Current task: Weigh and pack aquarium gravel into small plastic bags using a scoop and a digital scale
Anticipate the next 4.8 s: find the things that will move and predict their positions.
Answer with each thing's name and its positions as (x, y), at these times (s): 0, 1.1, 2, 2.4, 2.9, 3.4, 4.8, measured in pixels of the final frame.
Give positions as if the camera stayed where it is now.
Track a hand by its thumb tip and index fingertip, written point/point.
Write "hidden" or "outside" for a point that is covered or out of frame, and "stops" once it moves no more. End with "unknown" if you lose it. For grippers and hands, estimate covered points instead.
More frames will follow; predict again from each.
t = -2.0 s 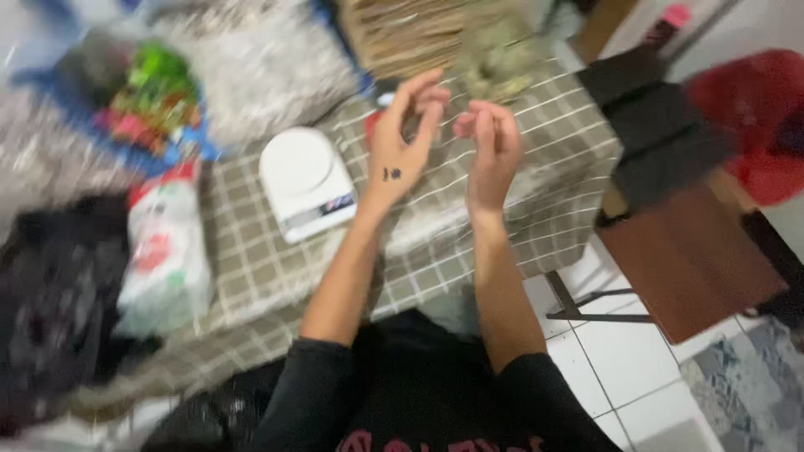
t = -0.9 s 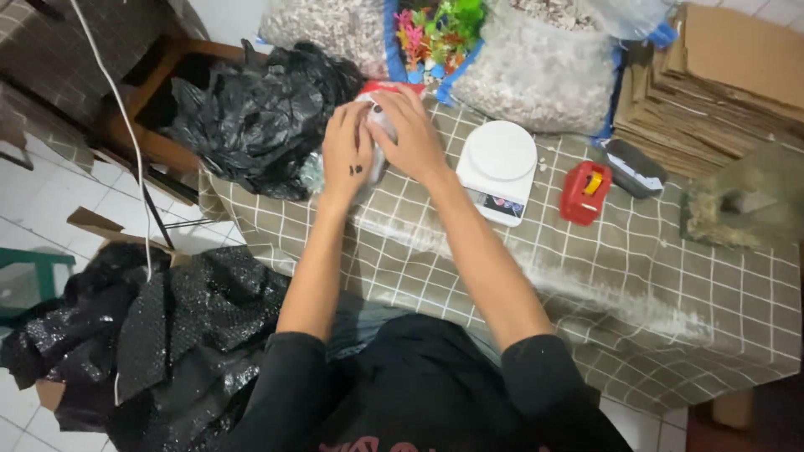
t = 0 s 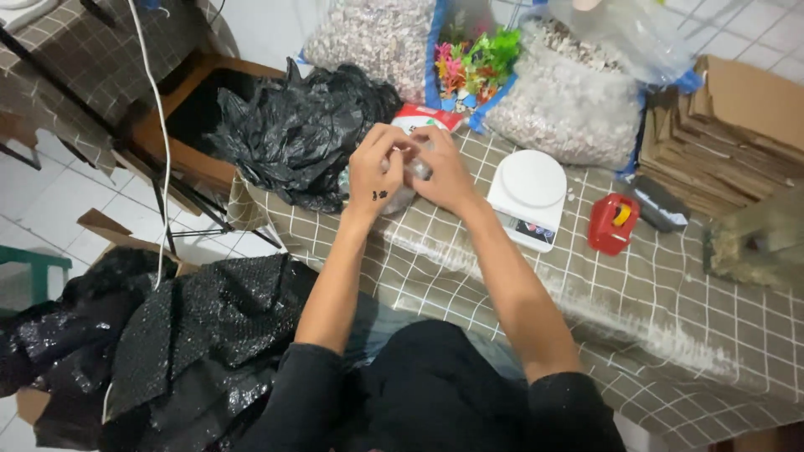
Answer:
red and white pack of plastic bags: (408, 151) (418, 143) (420, 144) (424, 147) (423, 145) (419, 145) (426, 141)
left hand: (395, 149)/(416, 149) (394, 146)/(392, 139) (383, 145)/(402, 142) (414, 165)/(417, 138) (410, 166)/(409, 141) (426, 175)/(408, 137) (429, 181)/(424, 131)
right hand: (404, 173)/(405, 155) (417, 147)/(414, 140) (403, 161)/(412, 149) (417, 145)/(417, 145) (415, 148)/(421, 146) (413, 147)/(414, 141) (667, 52)/(677, 35)

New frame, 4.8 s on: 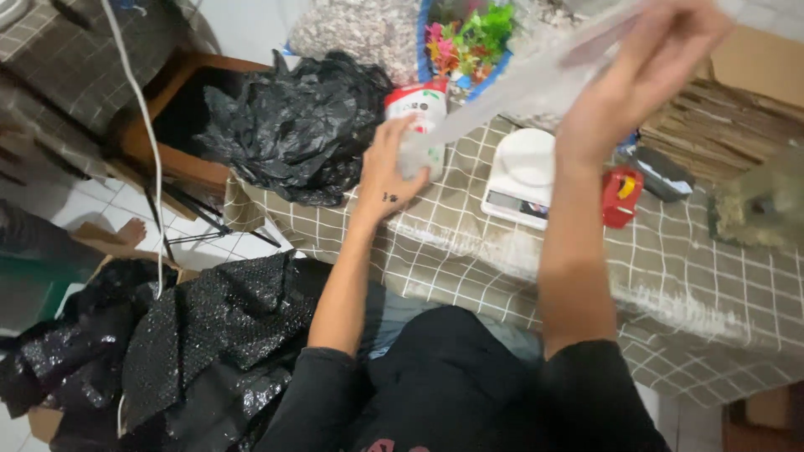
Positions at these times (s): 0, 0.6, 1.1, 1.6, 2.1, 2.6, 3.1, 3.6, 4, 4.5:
small clear plastic bag: (521, 85) (567, 121) (541, 130) (545, 138) (594, 133) (593, 100) (596, 91) (587, 88) (589, 96) (568, 105)
left hand: (425, 169)/(415, 117) (581, 107)/(589, 80) (547, 94)/(547, 84) (539, 102)/(535, 92) (569, 131)/(580, 122) (576, 135)/(586, 90) (564, 107)/(560, 99) (560, 107)/(561, 99) (567, 116)/(565, 121) (556, 107)/(556, 113)
right hand: (666, 16)/outside (620, 87)/(618, 87) (587, 104)/(592, 91) (576, 107)/(583, 95) (641, 131)/(647, 111) (568, 123)/(594, 99) (594, 113)/(586, 101) (583, 110)/(580, 114) (620, 114)/(612, 116) (601, 110)/(597, 114)

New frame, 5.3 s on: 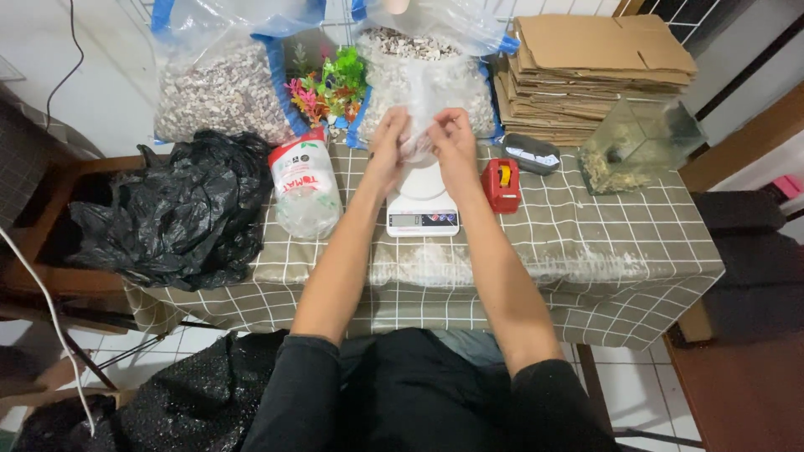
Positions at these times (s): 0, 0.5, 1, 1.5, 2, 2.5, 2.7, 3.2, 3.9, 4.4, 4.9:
small clear plastic bag: (421, 119) (423, 124) (425, 141) (413, 132) (429, 137) (415, 137) (410, 144) (429, 137) (416, 134) (442, 135) (420, 138)
left hand: (408, 111)/(411, 111) (409, 127)/(404, 115) (423, 142)/(429, 108) (396, 121)/(397, 114) (424, 141)/(424, 108) (404, 123)/(401, 108) (403, 131)/(405, 107) (422, 135)/(422, 112) (404, 125)/(408, 101) (433, 141)/(427, 123) (415, 127)/(413, 116)
right hand: (429, 123)/(438, 116) (424, 125)/(438, 120) (438, 117)/(440, 114) (409, 132)/(423, 116) (441, 125)/(445, 116) (410, 135)/(421, 121) (415, 127)/(419, 120) (437, 125)/(441, 113) (420, 132)/(427, 109) (458, 134)/(468, 105) (418, 136)/(436, 106)

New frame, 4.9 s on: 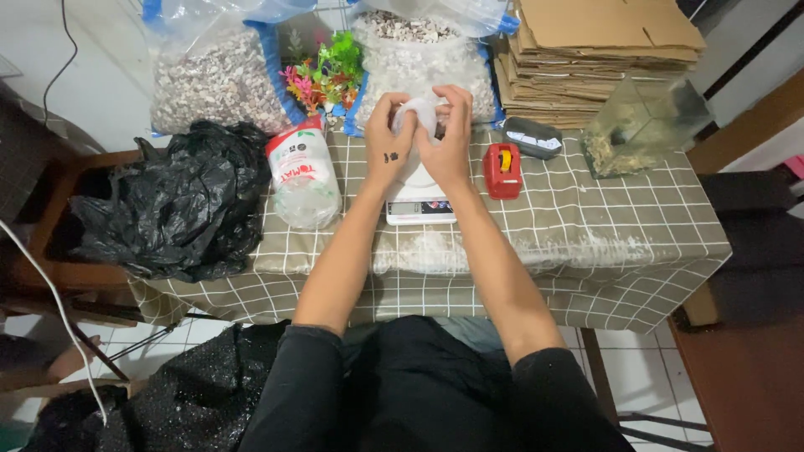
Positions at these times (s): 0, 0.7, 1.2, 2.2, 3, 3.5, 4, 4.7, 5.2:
small clear plastic bag: (418, 122) (427, 124) (423, 129) (436, 116) (388, 22) (384, 29) (380, 15) (375, 9) (373, 1)
pale pink plastic scoop: outside outside outside outside outside outside (461, 36) (440, 60) (460, 45)
left hand: (412, 110)/(411, 99) (406, 132)/(408, 121) (405, 133)/(407, 111) (427, 127)/(432, 134) (370, 22)/(384, 19) (366, 29)/(378, 25) (371, 21)/(376, 15) (370, 14)/(370, 4) (387, 3)/(367, 1)
right hand: (416, 120)/(434, 88) (454, 122)/(453, 123) (441, 121)/(443, 130) (465, 114)/(459, 108) outside outside outside (444, 7)/(445, 10) outside

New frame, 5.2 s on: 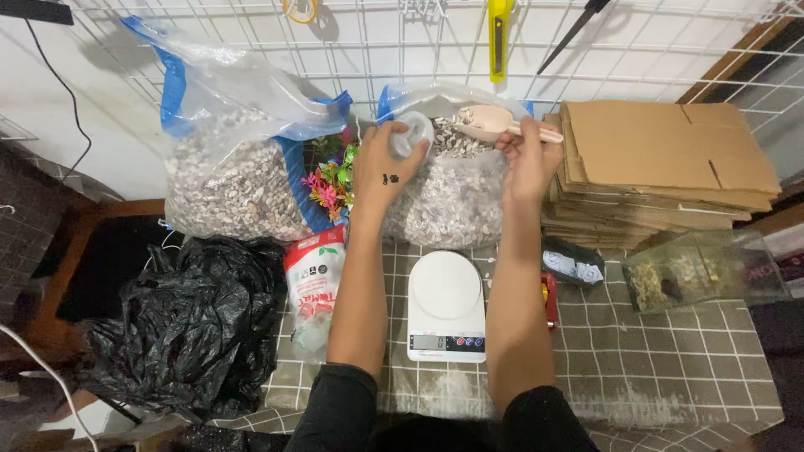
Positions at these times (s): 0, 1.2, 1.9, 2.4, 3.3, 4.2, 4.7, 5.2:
pale pink plastic scoop: (495, 123) (481, 146) (454, 134) (482, 128) (467, 122) (473, 138) (456, 135) (483, 135)
left hand: (426, 141)/(404, 131) (405, 148)/(412, 148) (396, 137)/(398, 115) (412, 146)/(413, 118) (406, 140)/(406, 114) (401, 144)/(406, 112) (404, 144)/(409, 114) (411, 142)/(412, 111)
right hand: (525, 117)/(528, 125) (495, 145)/(502, 138) (470, 136)/(465, 139) (508, 127)/(505, 136) (477, 119)/(486, 114) (489, 136)/(487, 140) (472, 143)/(465, 143) (500, 134)/(505, 142)

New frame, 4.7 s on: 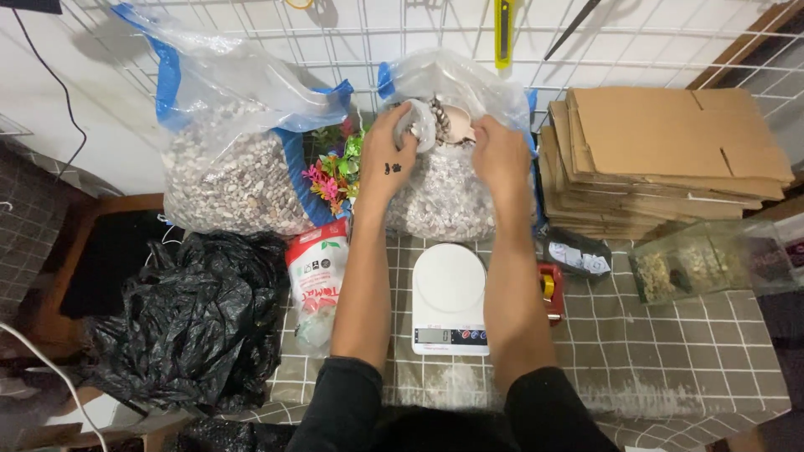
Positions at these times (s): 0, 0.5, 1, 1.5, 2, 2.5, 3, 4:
pale pink plastic scoop: (459, 124) (486, 124) (469, 120) (463, 116) (449, 109) (461, 129) (487, 114) (457, 127)
left hand: (405, 134)/(410, 103) (412, 132)/(413, 100) (420, 132)/(420, 100) (421, 132)/(422, 100) (418, 131)/(421, 99) (399, 127)/(403, 92) (394, 125)/(396, 92) (399, 131)/(405, 104)
right hand: (475, 133)/(468, 133) (503, 123)/(508, 131) (484, 115)/(493, 127) (470, 114)/(479, 120) (453, 119)/(463, 112) (470, 127)/(473, 125) (503, 117)/(504, 112) (471, 129)/(466, 136)

